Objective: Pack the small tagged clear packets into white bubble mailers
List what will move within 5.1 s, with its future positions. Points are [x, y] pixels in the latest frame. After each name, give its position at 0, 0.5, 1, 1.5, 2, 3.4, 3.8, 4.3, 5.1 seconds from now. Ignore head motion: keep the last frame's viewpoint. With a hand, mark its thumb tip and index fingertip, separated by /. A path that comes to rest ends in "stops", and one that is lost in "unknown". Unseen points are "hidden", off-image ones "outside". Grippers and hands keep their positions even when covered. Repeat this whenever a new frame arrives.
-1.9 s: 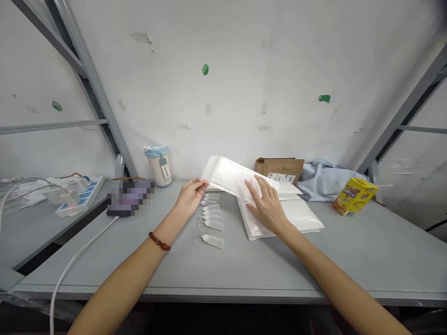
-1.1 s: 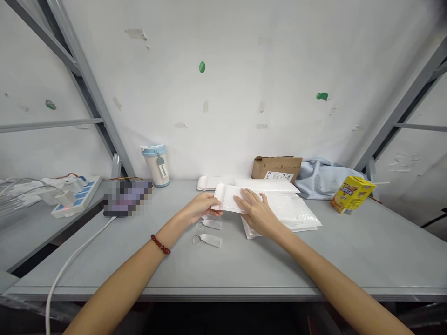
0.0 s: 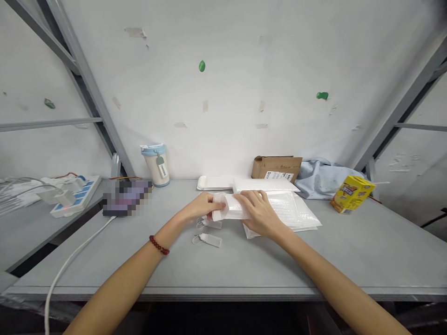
white bubble mailer: [256, 207] [261, 202] [262, 201] [261, 201] [262, 203] [266, 202] [267, 202] [265, 203] [260, 205]
small tagged clear packet: [210, 240] [212, 239] [221, 210] [222, 194] hidden hidden hidden hidden hidden
small tagged clear packet: [212, 224] [212, 224] [212, 224] [212, 224] [212, 224] [214, 224] [212, 192] [225, 198] hidden
left hand: [227, 206]/[219, 213] [215, 247]/[218, 239] [218, 212]/[220, 206] [226, 197]/[226, 193] [228, 205]/[230, 200] [218, 229]/[218, 225] [213, 186]/[210, 191] [226, 203]/[228, 196] [226, 197]/[217, 189]
right hand: [244, 212]/[234, 196] [247, 203]/[243, 190] [247, 203]/[243, 190] [247, 203]/[243, 189] [247, 204]/[242, 192] [250, 202]/[246, 189] [250, 202]/[245, 188] [248, 204]/[242, 191] [246, 206]/[240, 193]

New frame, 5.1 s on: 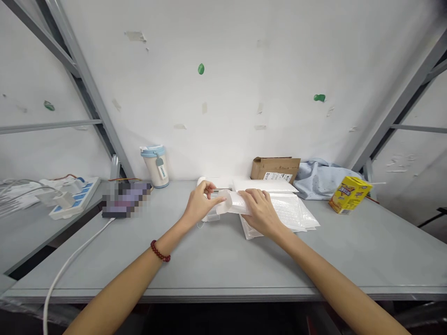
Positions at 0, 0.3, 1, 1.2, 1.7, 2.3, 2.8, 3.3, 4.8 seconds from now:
white bubble mailer: [258, 206] [253, 208] [246, 213] [247, 211] [253, 205] [263, 206] [277, 195] [272, 209] [282, 205]
left hand: [225, 198]/[216, 190] [229, 208]/[223, 208] [224, 206]/[214, 208] [226, 204]/[223, 205] [217, 186]/[220, 194] [227, 207]/[239, 205] [241, 206]/[237, 217] [246, 211]/[245, 219] [196, 192]/[201, 189]
right hand: [245, 207]/[239, 194] [243, 212]/[234, 199] [236, 223]/[225, 203] [240, 219]/[225, 204] [245, 210]/[231, 200] [247, 205]/[237, 206] [255, 201]/[248, 197] [245, 204]/[248, 210] [249, 201]/[251, 204]

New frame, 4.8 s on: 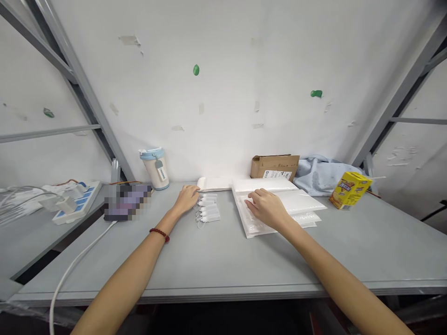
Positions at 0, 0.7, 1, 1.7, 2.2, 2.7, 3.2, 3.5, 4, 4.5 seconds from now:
white bubble mailer: [220, 183] [220, 183] [220, 183] [210, 183] [205, 180] [197, 159] [249, 184] [266, 198] [261, 201] [258, 205]
left hand: [196, 192]/[201, 189] [197, 192]/[201, 189] [199, 193]/[203, 187] [184, 184]/[184, 183] [185, 184]/[184, 182] [172, 168]/[171, 163] [217, 188]/[220, 182] [225, 202]/[232, 198] [225, 196]/[223, 194] [225, 200]/[219, 207]
right hand: [249, 200]/[251, 202] [248, 200]/[250, 202] [248, 200]/[250, 203] [248, 200]/[250, 202] [248, 200]/[250, 202] [248, 200]/[249, 199] [246, 198]/[247, 180] [243, 207]/[245, 179] [242, 214]/[241, 184] [243, 211]/[235, 192]

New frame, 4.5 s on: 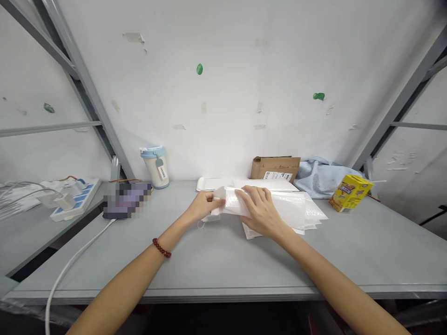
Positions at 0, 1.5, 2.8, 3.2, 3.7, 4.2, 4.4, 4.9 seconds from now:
small tagged clear packet: [212, 219] [225, 194] hidden hidden hidden hidden hidden hidden
small tagged clear packet: [211, 213] [211, 213] [217, 218] [203, 186] [224, 196] hidden hidden hidden
left hand: [226, 200]/[219, 207] [223, 199]/[224, 192] [220, 222]/[215, 221] [206, 180]/[205, 185] [226, 196]/[229, 202] [223, 192]/[220, 199] [225, 195]/[222, 196] [229, 208]/[224, 209]

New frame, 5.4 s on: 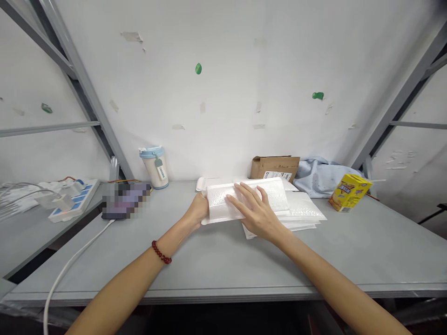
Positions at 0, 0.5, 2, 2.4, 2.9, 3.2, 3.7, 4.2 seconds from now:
white bubble mailer: [246, 200] [250, 194] [259, 197] [262, 197] [266, 199] [266, 188] [281, 167] [274, 181]
left hand: [225, 197]/[226, 196] [232, 210]/[233, 195] [223, 190]/[222, 200] [227, 194]/[229, 194] [228, 204]/[236, 199] [227, 200]/[229, 203] [243, 175]/[240, 183] [238, 179]/[239, 182]
right hand: [246, 209]/[228, 198] [258, 201]/[237, 188] [252, 202]/[236, 193] [253, 202]/[237, 195] [247, 203]/[238, 202] [253, 198]/[245, 190] [253, 190]/[255, 181] [271, 188]/[267, 189]

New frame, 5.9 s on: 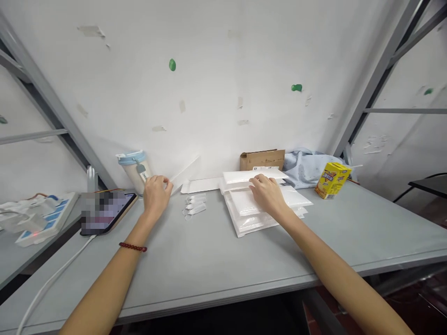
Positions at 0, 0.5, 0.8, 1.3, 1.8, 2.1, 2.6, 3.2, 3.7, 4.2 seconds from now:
white bubble mailer: [180, 174] [218, 188] [229, 182] [235, 188] [247, 206] [246, 205] [260, 193] [277, 189] [274, 189] [246, 202]
left hand: [169, 182]/[170, 183] [211, 199]/[216, 199] [190, 182]/[193, 184] [203, 199]/[203, 195] [218, 207]/[220, 212] [220, 202]/[212, 216] [210, 195]/[210, 203] [226, 181]/[226, 183] [211, 192]/[210, 188] [201, 209]/[204, 200]
right hand: [253, 185]/[250, 183] [243, 192]/[238, 196] [247, 193]/[242, 199] [235, 203]/[228, 197] [230, 221]/[220, 188] [230, 218]/[221, 188] [245, 189]/[244, 174] [254, 183]/[257, 169] [251, 185]/[252, 169] [232, 207]/[226, 187]

